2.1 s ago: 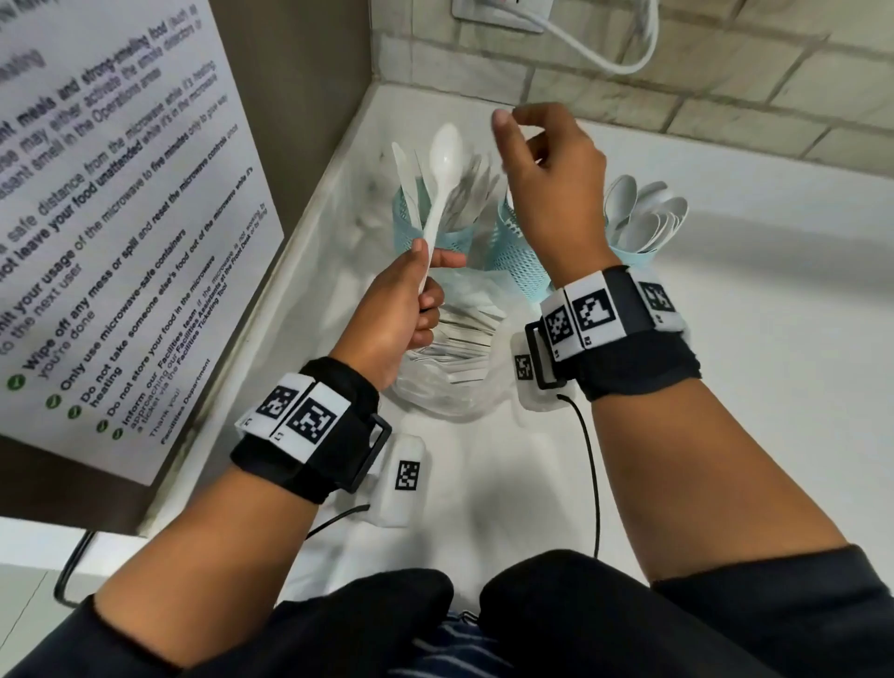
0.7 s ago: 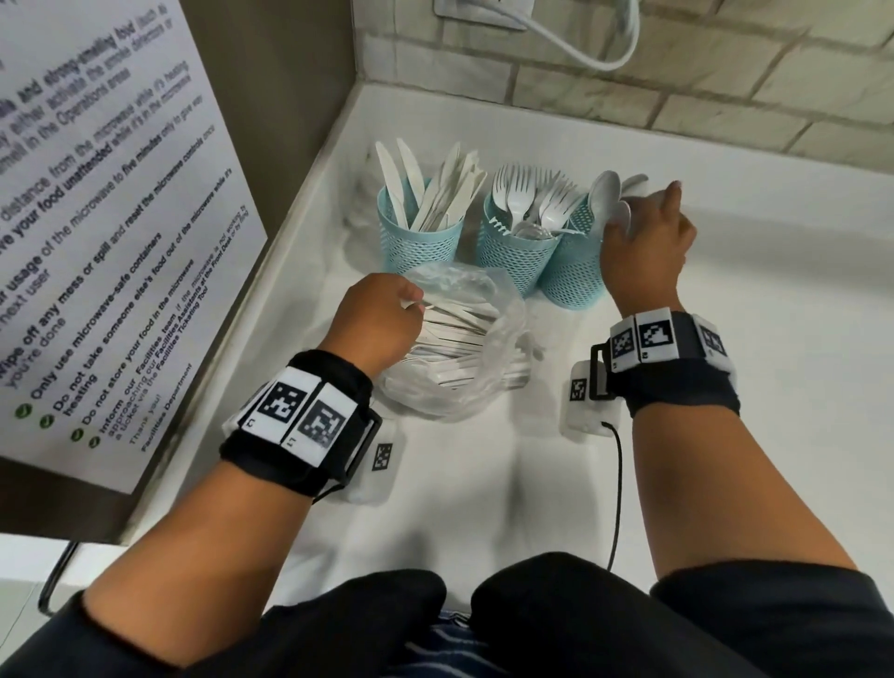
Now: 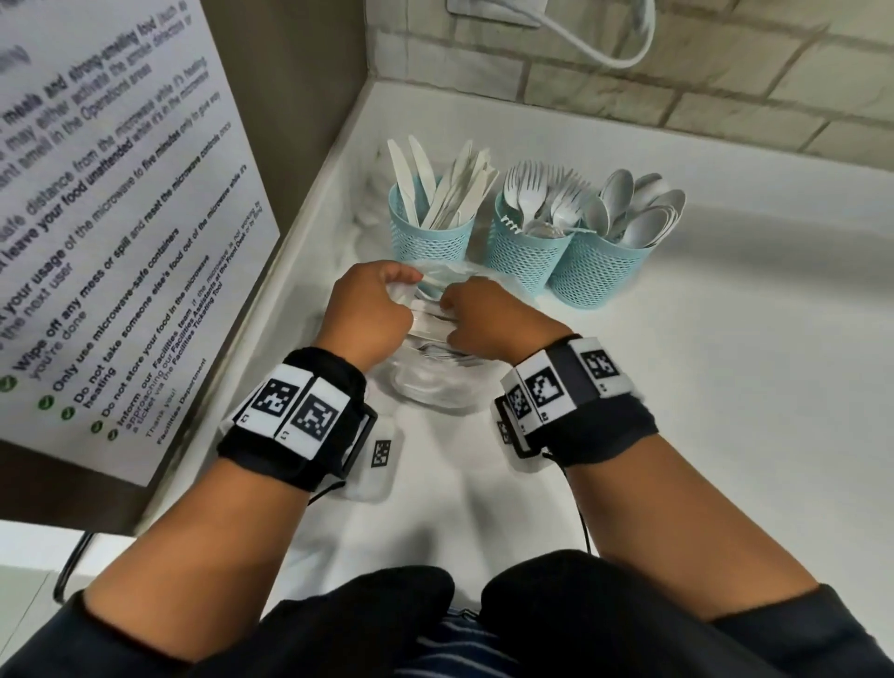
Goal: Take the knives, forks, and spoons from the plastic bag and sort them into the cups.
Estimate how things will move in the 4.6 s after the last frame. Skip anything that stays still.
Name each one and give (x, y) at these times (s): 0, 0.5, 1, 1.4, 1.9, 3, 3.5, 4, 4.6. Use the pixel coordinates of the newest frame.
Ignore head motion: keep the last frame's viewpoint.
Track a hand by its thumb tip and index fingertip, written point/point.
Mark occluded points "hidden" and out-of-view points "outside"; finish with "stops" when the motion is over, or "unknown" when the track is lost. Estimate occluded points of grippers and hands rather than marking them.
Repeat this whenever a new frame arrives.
white plastic spoon: hidden hidden hidden hidden hidden (473, 233) (440, 255) (435, 260) (422, 267)
bunch of white plastic knives: hidden hidden hidden hidden hidden (501, 261) (463, 290) (459, 292) (452, 283)
left hand: (390, 311)/(421, 275) (393, 306)/(425, 268) (392, 303)/(424, 266) (390, 303)/(425, 267) (390, 303)/(426, 268) (407, 254)/(420, 234) (460, 278)/(482, 287) (469, 302)/(483, 287) (451, 290)/(472, 284)
right hand: (451, 325)/(442, 311) (428, 347)/(447, 293) (449, 326)/(452, 320) (439, 344)/(462, 333) (441, 331)/(441, 321) (463, 241)/(455, 233) (443, 232)/(427, 232) (451, 223)/(425, 241) (464, 232)/(452, 244)

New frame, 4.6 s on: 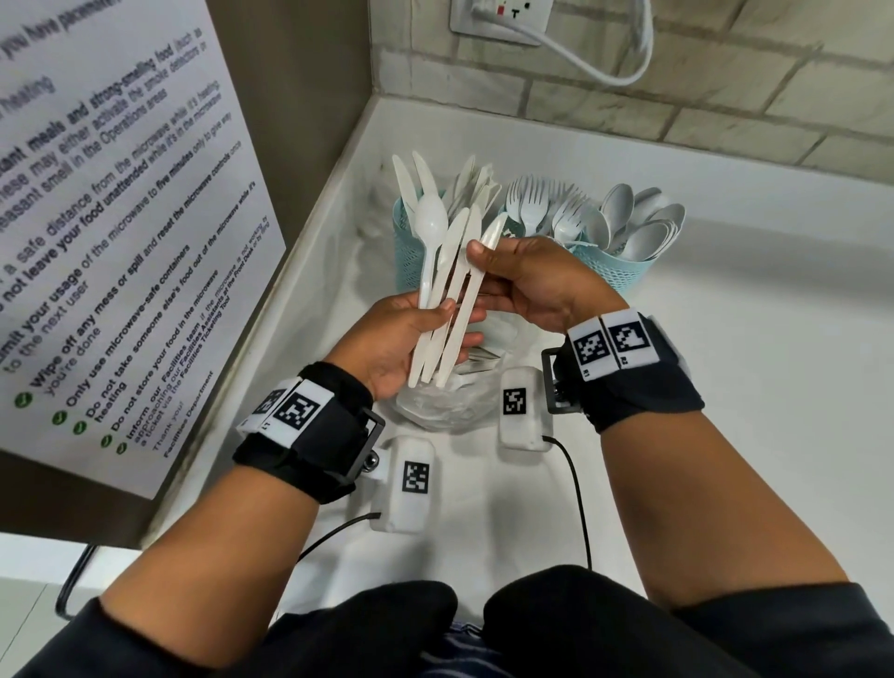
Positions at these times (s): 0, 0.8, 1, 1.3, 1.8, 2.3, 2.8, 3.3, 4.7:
white plastic spoon: (426, 280) (427, 272) (408, 271) (384, 266) (389, 266) (424, 256) (454, 246) (592, 197) hidden
bunch of white plastic knives: (455, 296) (457, 288) (488, 219) (502, 132) (451, 209) hidden hidden hidden hidden
left hand: (454, 303)/(475, 297) (442, 269)/(474, 290) (417, 262)/(452, 287) (392, 256)/(433, 278) (401, 260)/(436, 282) (411, 254)/(457, 277) (445, 258)/(472, 266) (438, 275)/(435, 266) (403, 316)/(430, 295)
right hand: (467, 246)/(455, 257) (455, 243)/(452, 243) (499, 177)/(496, 175) (489, 105)/(505, 102) (468, 164)/(480, 114) (413, 158)/(436, 149) (480, 155)/(483, 194) (681, 101)/(657, 115) (439, 336)/(428, 341)

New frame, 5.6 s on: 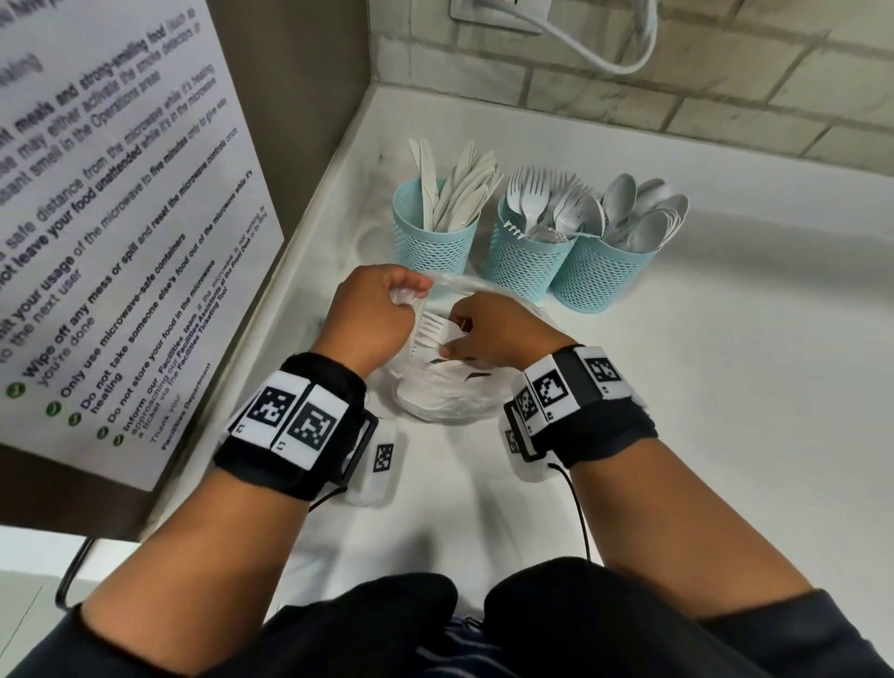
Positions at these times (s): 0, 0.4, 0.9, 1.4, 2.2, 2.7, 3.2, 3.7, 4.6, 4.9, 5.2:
clear plastic cutlery bag: (450, 356) (449, 356) (451, 354) (454, 358) (454, 358) (454, 358) (454, 358) (454, 358) (454, 358) (472, 351) (469, 351)
white plastic fork: hidden hidden hidden (484, 222) (434, 237) (409, 233) (395, 239) (406, 240) (605, 108) (609, 160) (553, 217)
pair of white plastic knives: hidden hidden hidden (488, 226) (463, 251) (482, 211) (466, 163) hidden hidden hidden hidden
left hand: (401, 303)/(429, 280) (399, 304)/(429, 277) (388, 300)/(419, 273) (467, 247)/(462, 237) (439, 252)/(464, 271) (414, 252)/(437, 271) (398, 254)/(421, 268) (405, 254)/(434, 271) (444, 274)/(433, 260) (426, 306)/(437, 302) (430, 309)/(437, 305)
right hand: (440, 349)/(463, 344) (451, 341)/(469, 336) (448, 347)/(451, 344) (475, 185)/(465, 181) (456, 239)/(449, 229) (487, 164)/(493, 167) (450, 145)/(480, 165) (448, 164)/(447, 128) (657, 31)/(648, 44) (677, 65)/(653, 71) (565, 186)/(557, 197)

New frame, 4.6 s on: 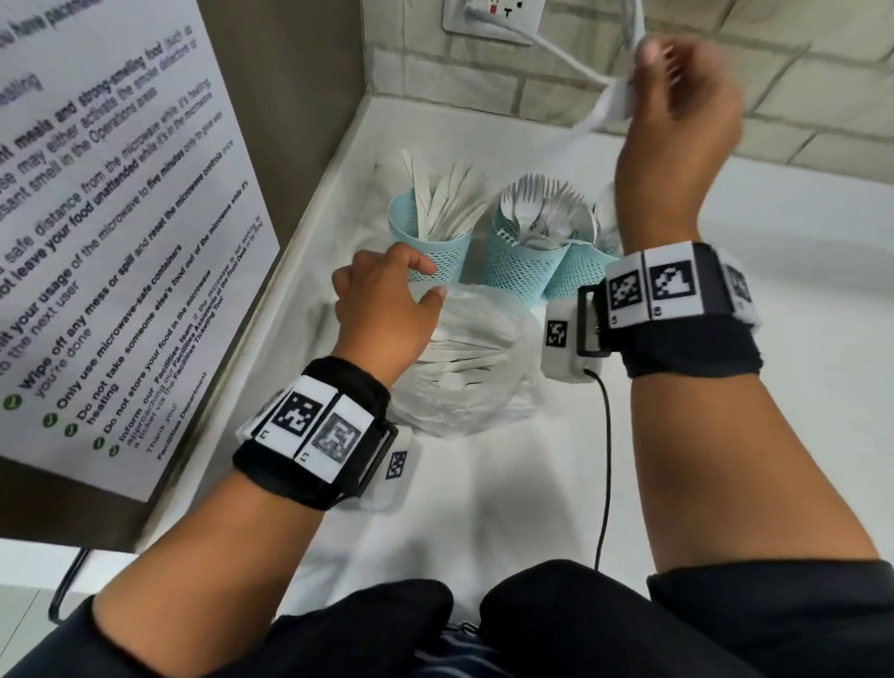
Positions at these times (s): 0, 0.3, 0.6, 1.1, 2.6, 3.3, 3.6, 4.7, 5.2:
clear plastic cutlery bag: (464, 361) (466, 357) (464, 357) (463, 359) (447, 369) (446, 368) (446, 367) (460, 365) (460, 365)
white plastic fork: (594, 119) (599, 169) (545, 225) hidden hidden hidden hidden hidden hidden
white plastic spoon: hidden hidden hidden hidden hidden hidden hidden (465, 290) (457, 263)
white plastic fork: hidden hidden hidden hidden hidden hidden hidden (503, 290) (482, 286)
pair of white plastic knives: hidden hidden hidden hidden hidden hidden hidden (490, 279) (475, 293)
left hand: (439, 281)/(428, 268) (421, 313)/(433, 309) (426, 316)/(432, 312) (430, 316)/(432, 312) (400, 325)/(434, 291) (402, 327)/(432, 295) (400, 327)/(430, 293) (426, 291)/(436, 252) (482, 301)/(497, 320)
right hand: (643, 45)/(634, 57) (663, 77)/(640, 83) (557, 194)/(549, 205) (544, 196)/(541, 222) (437, 379)/(449, 349) (439, 341)/(464, 343) (439, 349)/(448, 336) (450, 293)/(445, 281) (450, 237)/(434, 246)

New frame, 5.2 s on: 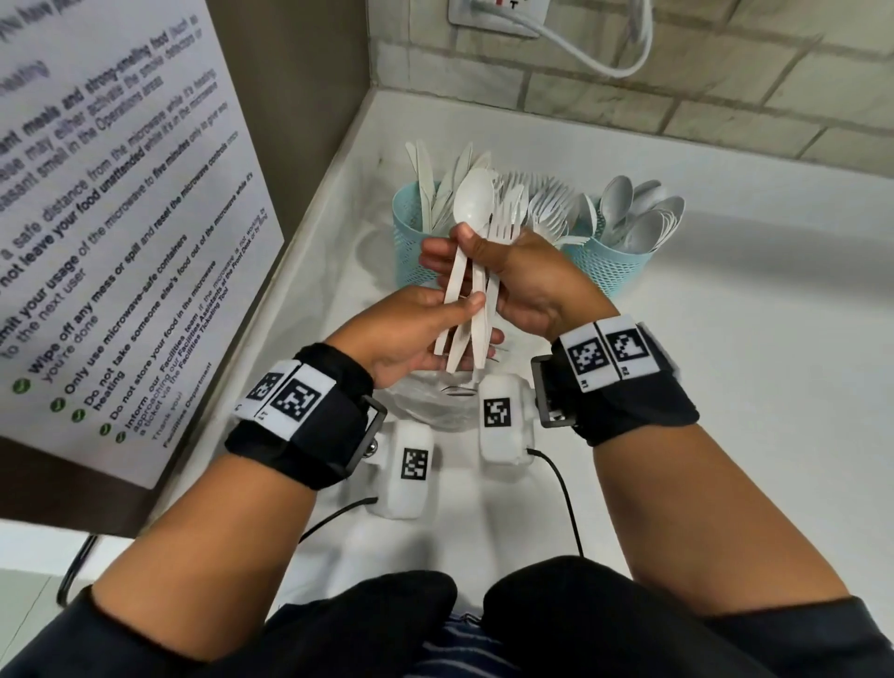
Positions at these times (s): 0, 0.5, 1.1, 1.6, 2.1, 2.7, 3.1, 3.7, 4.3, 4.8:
white plastic spoon: (461, 256) (455, 268) (437, 271) (436, 270) (428, 270) (427, 263) (421, 270) (399, 272) (402, 281) (430, 269)
white plastic fork: (486, 280) (481, 290) (474, 292) (610, 146) hidden hidden hidden hidden hidden hidden
pair of white plastic knives: (479, 287) (466, 293) (454, 282) (453, 281) (448, 281) (453, 270) (453, 273) (495, 179) (447, 202) hidden
left hand: (485, 295)/(501, 314) (477, 296)/(495, 305) (462, 292)/(477, 294) (460, 293)/(481, 291) (451, 294)/(476, 287) (451, 274)/(481, 279) (452, 275)/(480, 280) (430, 268)/(454, 276) (395, 248)/(448, 279) (438, 263)/(461, 262)
right hand: (454, 231)/(438, 239) (451, 237)/(440, 247) (478, 244)/(490, 246) (664, 110)/(661, 66) (540, 196)/(533, 190) (462, 192)/(487, 150) (459, 218)/(465, 192) (521, 128)/(549, 80) (456, 159)/(449, 143) (463, 136)/(464, 139)

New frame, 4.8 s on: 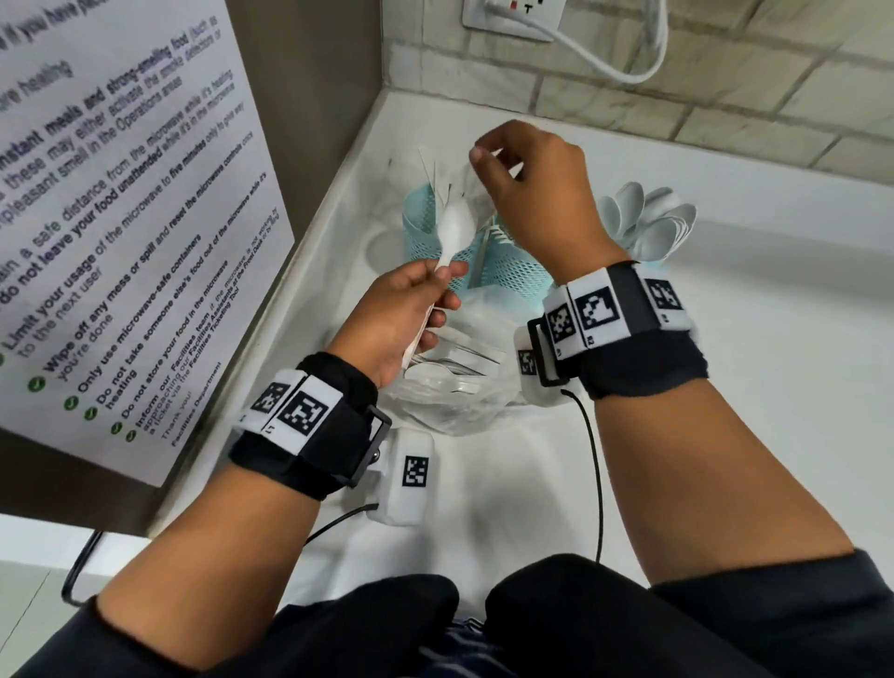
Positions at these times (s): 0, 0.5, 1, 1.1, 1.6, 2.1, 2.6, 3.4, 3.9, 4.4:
white plastic spoon: (440, 273) (502, 257) hidden hidden hidden hidden hidden hidden hidden hidden
left hand: (448, 266)/(471, 266) (491, 262)/(501, 284) (454, 320)/(447, 320) (450, 321)/(440, 327) (437, 330)/(444, 325) (419, 316)/(432, 296) (419, 313)/(436, 291) (418, 317)/(436, 299) stops
right hand: (477, 139)/(476, 143) (512, 215)/(505, 195) (778, 191)/(815, 93) (736, 197)/(763, 125) (660, 202)/(654, 163) (462, 357)/(453, 331) (452, 362)/(468, 357) (469, 347)/(482, 350) (457, 374)/(460, 365) (461, 341)/(476, 345)

